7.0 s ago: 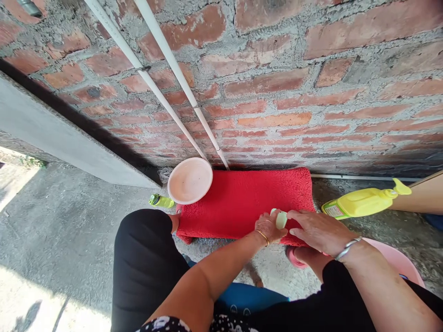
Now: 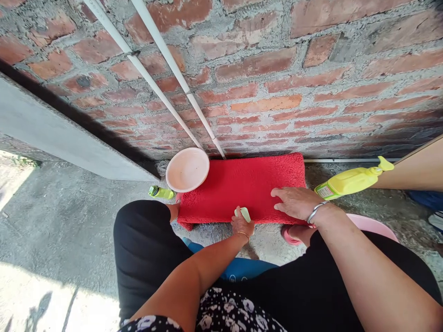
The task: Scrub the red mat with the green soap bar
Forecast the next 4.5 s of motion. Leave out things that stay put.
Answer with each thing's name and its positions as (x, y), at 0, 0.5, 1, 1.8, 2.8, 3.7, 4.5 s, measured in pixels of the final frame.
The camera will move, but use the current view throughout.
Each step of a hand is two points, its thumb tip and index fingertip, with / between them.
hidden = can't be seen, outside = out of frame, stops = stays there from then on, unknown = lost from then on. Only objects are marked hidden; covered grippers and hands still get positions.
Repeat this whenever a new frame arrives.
pale green scrub brush: (245, 214) (235, 220) (224, 227) (211, 230) (224, 233) (221, 156) (241, 164)
right hand: (278, 205)/(274, 198) (276, 203)/(272, 197) (269, 215)/(264, 210) (201, 224)/(208, 214) (218, 230)/(222, 229) (221, 159)/(224, 158) (240, 171)/(245, 164)

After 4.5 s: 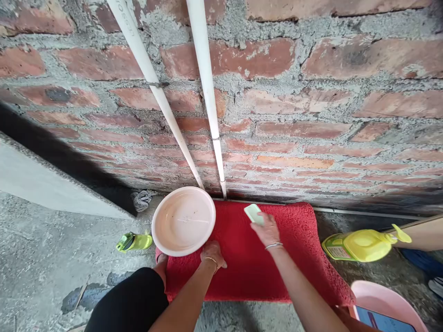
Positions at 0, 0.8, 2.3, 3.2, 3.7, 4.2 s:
pale green scrub brush: (254, 214) (300, 228) (321, 248) (319, 226) (238, 211) (340, 247)
right hand: (253, 223)/(258, 213) (296, 237)/(305, 229) (316, 254)/(327, 250) (313, 232)/(324, 229) (240, 221)/(241, 210) (332, 251)/(345, 251)

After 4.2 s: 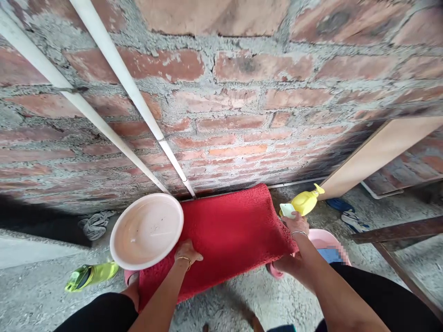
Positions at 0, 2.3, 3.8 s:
pale green scrub brush: (288, 211) (290, 246) (287, 235)
left hand: (199, 259)/(193, 248) (195, 294)/(189, 276) (195, 294)/(190, 279)
right hand: (283, 216)/(292, 213) (282, 251)/(296, 248) (277, 238)/(289, 235)

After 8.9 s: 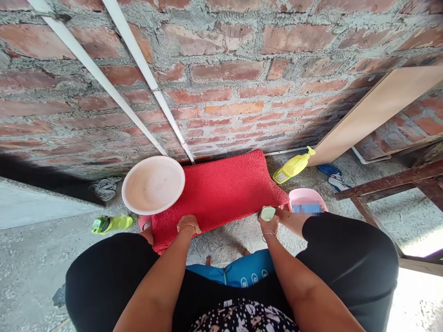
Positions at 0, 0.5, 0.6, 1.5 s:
pale green scrub brush: (267, 213) (269, 212) (267, 212) (245, 216)

